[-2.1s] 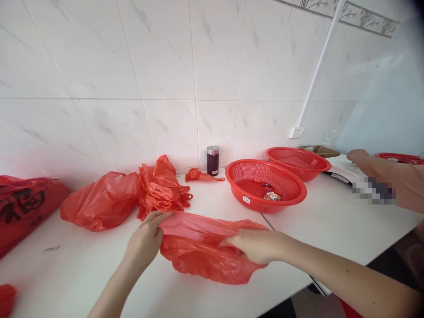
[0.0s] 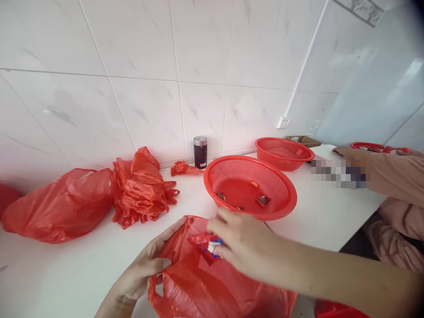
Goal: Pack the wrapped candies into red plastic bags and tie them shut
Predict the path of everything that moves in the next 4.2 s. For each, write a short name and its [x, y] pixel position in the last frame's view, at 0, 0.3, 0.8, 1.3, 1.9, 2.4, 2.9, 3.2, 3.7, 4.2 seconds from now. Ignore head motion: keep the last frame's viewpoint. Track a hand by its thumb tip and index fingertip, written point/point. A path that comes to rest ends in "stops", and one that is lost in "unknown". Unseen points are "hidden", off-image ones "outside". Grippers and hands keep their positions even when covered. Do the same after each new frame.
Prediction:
red plastic bag: [209, 278] [208, 275] [215, 263] [214, 256] [213, 264] [205, 269] [205, 272] [210, 274] stops
red plastic colander basket: [250, 188] [250, 188] [250, 188] [250, 188] [250, 188] [250, 188] [253, 195] [260, 188] stops
handful of colorful wrapped candies: [211, 245] [206, 253] stops
handful of dark red wrapped candies: [262, 201] [262, 201] [263, 199] [264, 199] [252, 180] [204, 264] stops
dark wrapped candy: hidden hidden hidden hidden [242, 209] [242, 209] [242, 209] [237, 198] [231, 184] [232, 263]
left hand: [174, 256]/[189, 220] [166, 261]/[186, 219] [163, 260]/[186, 220] [164, 258]/[186, 219] [165, 257]/[183, 217] [166, 256]/[181, 215] [167, 250]/[181, 215] [166, 253]/[180, 215] [165, 259]/[182, 216] [160, 265]/[174, 228]

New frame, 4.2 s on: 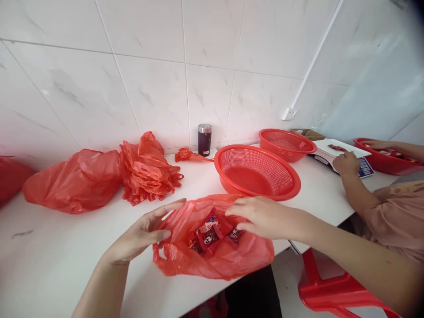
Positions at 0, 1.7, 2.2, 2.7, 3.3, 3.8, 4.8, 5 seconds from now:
red plastic bag: [212, 243] [186, 218] [174, 210] [181, 218] [172, 213] [172, 213] [191, 235] [185, 218]
left hand: [171, 232]/[182, 205] [111, 187]/[55, 195] [148, 150]/[154, 154] [178, 157]/[183, 177] [174, 158]/[172, 180] [175, 159]/[167, 180] [170, 207]/[183, 192] [153, 237]/[165, 237]
right hand: [241, 225]/[228, 219] [248, 148]/[246, 149] [209, 133]/[210, 132] [172, 147]/[164, 143] [190, 164]/[182, 158] [190, 161]/[189, 162] [182, 185]/[193, 193] [195, 181]/[207, 188]

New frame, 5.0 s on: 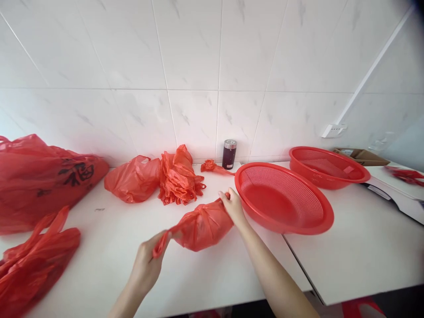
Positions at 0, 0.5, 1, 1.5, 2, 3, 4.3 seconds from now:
red plastic bag: [202, 226] [191, 236] [198, 235] [198, 235] [194, 235] [109, 241] hidden
left hand: [177, 235]/[185, 238] [178, 224]/[184, 224] [177, 225]/[181, 224] [178, 228]/[180, 231] [158, 234]/[162, 245] [95, 237]/[90, 235] unknown
right hand: [215, 195]/[225, 203] [200, 216]/[203, 216] [211, 209]/[214, 213] [217, 209]/[219, 215] [225, 204]/[223, 209] [225, 205]/[229, 200] [321, 184]/[326, 172]

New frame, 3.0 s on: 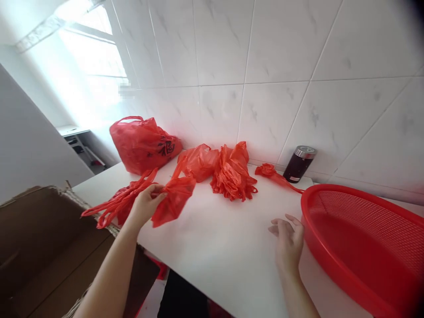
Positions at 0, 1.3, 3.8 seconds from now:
red plastic bag: [174, 200] hidden [162, 189]
red plastic colander basket: hidden outside [299, 232]
right hand: [280, 220]/[286, 216] outside [330, 314]/[300, 293]

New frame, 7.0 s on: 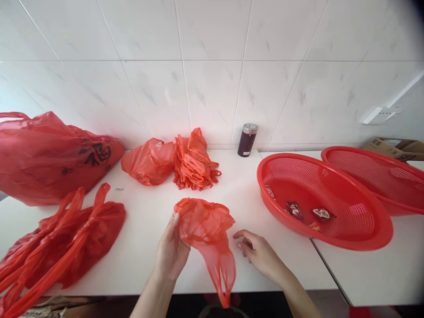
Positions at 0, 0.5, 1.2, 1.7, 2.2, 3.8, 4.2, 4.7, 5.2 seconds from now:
red plastic bag: [207, 231] [220, 229] [230, 236] [238, 228] [211, 258] [243, 247] [246, 250] [242, 242] [241, 239]
dark red wrapped candies: [270, 192] [270, 192] hidden hidden hidden [302, 172] [240, 239] [234, 235] [234, 235]
brown and white wrapped candies: [308, 212] [308, 212] [308, 212] [308, 212] [308, 212] [308, 212] [308, 212] [303, 210] [299, 208]
left hand: [180, 213]/[185, 208] [206, 222]/[204, 227] [214, 235]/[215, 228] [187, 226]/[198, 209] [180, 232]/[183, 212] [209, 252]/[205, 221] [216, 253]/[215, 215] [212, 258]/[210, 219] [212, 253]/[208, 218]
right hand: [240, 238]/[236, 238] [233, 231]/[231, 217] [240, 209]/[238, 206] [288, 210]/[285, 203] [250, 263]/[231, 234] [297, 185]/[291, 178] [255, 243]/[233, 242] unknown

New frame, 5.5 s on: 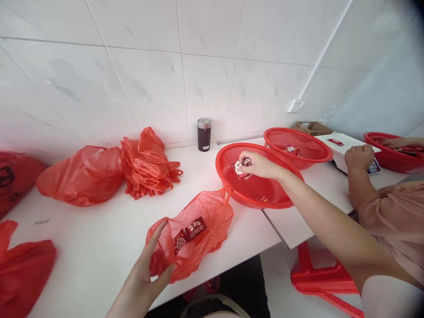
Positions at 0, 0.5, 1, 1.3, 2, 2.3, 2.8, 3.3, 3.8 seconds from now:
red plastic bag: [192, 236] [190, 227] [189, 227] [189, 227] [182, 227] [183, 227] [152, 214] [175, 227] [190, 242]
brown and white wrapped candies: [242, 167] [181, 226] [181, 226] [181, 226] [181, 226] [181, 226] hidden hidden hidden
small red and yellow wrapped candy: [264, 200] [253, 189] [240, 178] [232, 170] [174, 228] stops
left hand: [173, 256]/[165, 221] [170, 252]/[163, 217] [170, 254]/[163, 220] [170, 253]/[163, 220] [153, 249]/[137, 226] [137, 243]/[135, 251] [90, 199]/[81, 162] [129, 214]/[125, 183] [156, 250]/[159, 212]
right hand: [239, 170]/[242, 167] [217, 193]/[210, 190] [250, 197]/[255, 200] [231, 179]/[234, 177] [214, 195]/[211, 190] [212, 181]/[207, 176] [239, 166]/[232, 153] [243, 170]/[240, 160] [199, 234]/[192, 224]

